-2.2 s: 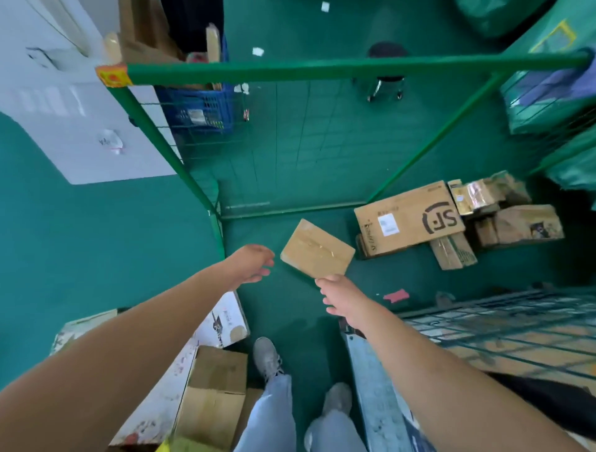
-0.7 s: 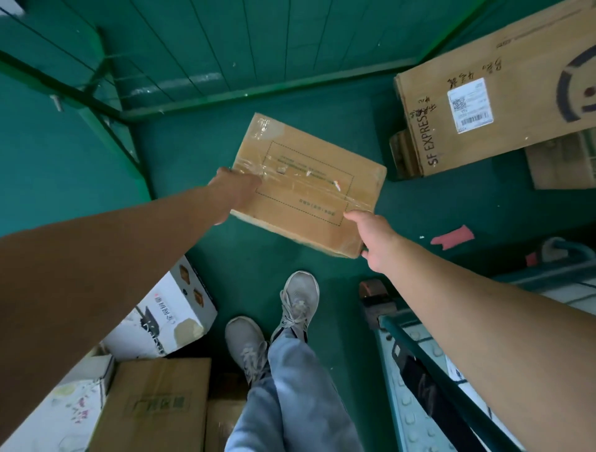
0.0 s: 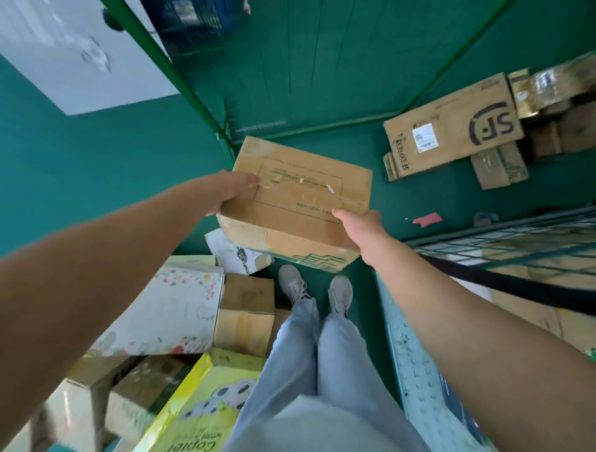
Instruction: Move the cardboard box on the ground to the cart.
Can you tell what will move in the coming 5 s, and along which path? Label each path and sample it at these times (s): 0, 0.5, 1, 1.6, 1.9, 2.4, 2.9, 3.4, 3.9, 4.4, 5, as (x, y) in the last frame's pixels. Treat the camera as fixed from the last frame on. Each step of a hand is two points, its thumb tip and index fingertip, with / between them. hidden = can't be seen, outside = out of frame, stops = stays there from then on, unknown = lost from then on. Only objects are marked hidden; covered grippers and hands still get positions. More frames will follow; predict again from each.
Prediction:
brown cardboard box with clear tape and green print: (296, 202) (310, 323) outside outside outside outside outside outside outside outside outside
left hand: (261, 180)/(244, 186) (277, 295)/(259, 299) outside/(404, 418) outside outside outside outside outside outside outside/(593, 384) outside
right hand: (335, 208)/(369, 213) (371, 345)/(381, 333) outside outside outside outside outside outside outside outside outside

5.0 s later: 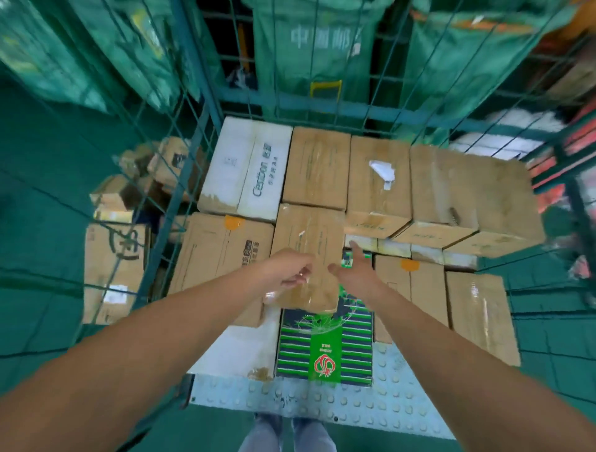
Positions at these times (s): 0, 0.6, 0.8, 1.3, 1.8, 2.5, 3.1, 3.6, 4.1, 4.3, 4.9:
left hand: (314, 259)/(311, 272) (444, 188)/(430, 214) outside/(575, 320) unknown
right hand: (331, 266)/(351, 242) (507, 283)/(497, 270) outside unknown

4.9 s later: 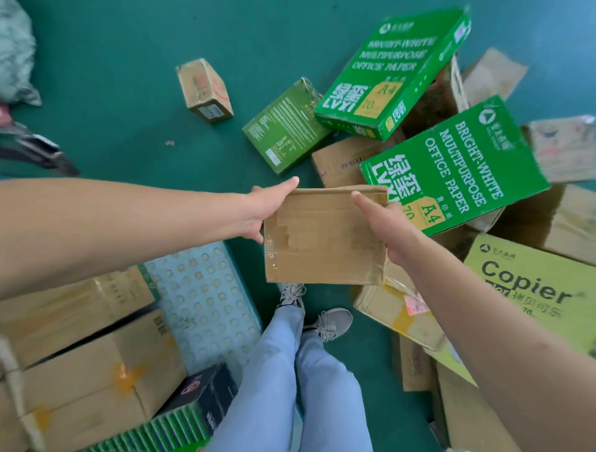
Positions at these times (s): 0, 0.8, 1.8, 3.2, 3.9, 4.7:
brown cardboard box with white shipping label: (325, 236) (250, 357) outside outside outside outside
left hand: (301, 175)/(269, 194) outside unknown

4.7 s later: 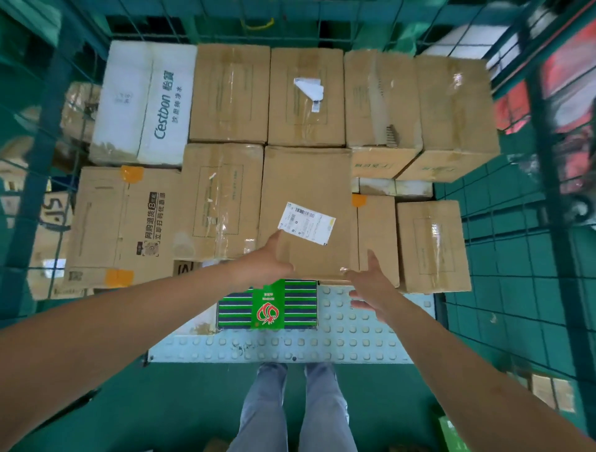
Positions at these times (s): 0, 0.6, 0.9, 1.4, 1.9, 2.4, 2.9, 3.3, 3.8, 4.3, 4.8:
left hand: (293, 268)/(281, 229) (438, 309)/(426, 246) outside outside outside outside outside outside outside outside outside
right hand: (344, 271)/(370, 247) (491, 402)/(512, 362) outside outside outside outside outside outside outside outside outside

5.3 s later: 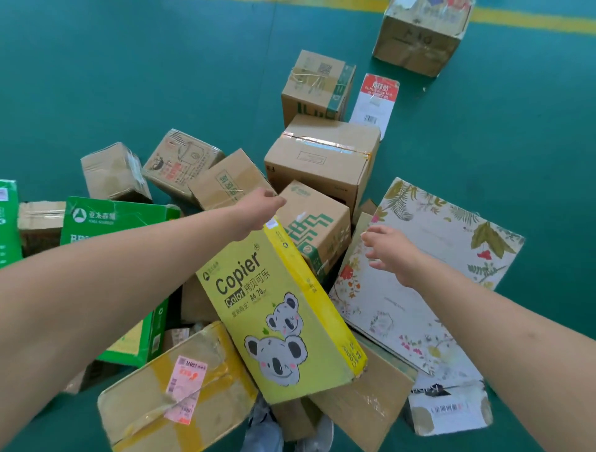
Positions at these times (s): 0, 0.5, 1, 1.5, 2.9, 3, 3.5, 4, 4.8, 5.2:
SF Express cardboard box with orange tape: (323, 160) (322, 157) (326, 155) (312, 122) hidden hidden hidden hidden hidden hidden
left hand: (283, 195)/(273, 195) (280, 160)/(266, 158) (283, 161)/(272, 161) (246, 116)/(225, 121) unknown
right hand: (364, 233)/(367, 229) (350, 182)/(362, 188) (360, 175)/(362, 189) (375, 134)/(368, 158) unknown

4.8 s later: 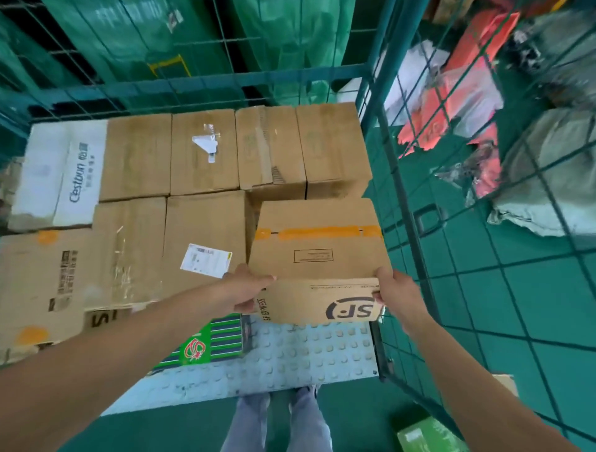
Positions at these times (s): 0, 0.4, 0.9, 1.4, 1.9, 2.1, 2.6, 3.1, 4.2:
SF Express cardboard box with orange tape: (319, 259) (302, 233) (299, 229) (299, 232) (326, 259) (304, 257) (291, 240) (292, 237) (224, 284)
left hand: (276, 274)/(255, 278) (264, 280)/(247, 258) (282, 278)/(260, 250) (271, 269)/(247, 255) (284, 253)/(268, 237) (275, 231)/(259, 205) (294, 306)/(300, 264) (291, 296)/(298, 259) outside/(435, 413)
right hand: (382, 269)/(374, 287) (348, 266)/(356, 249) (335, 260)/(356, 249) (338, 263)/(355, 255) (318, 322)/(330, 327) (284, 321)/(284, 316) (325, 286)/(333, 275) (330, 276)/(347, 264) outside

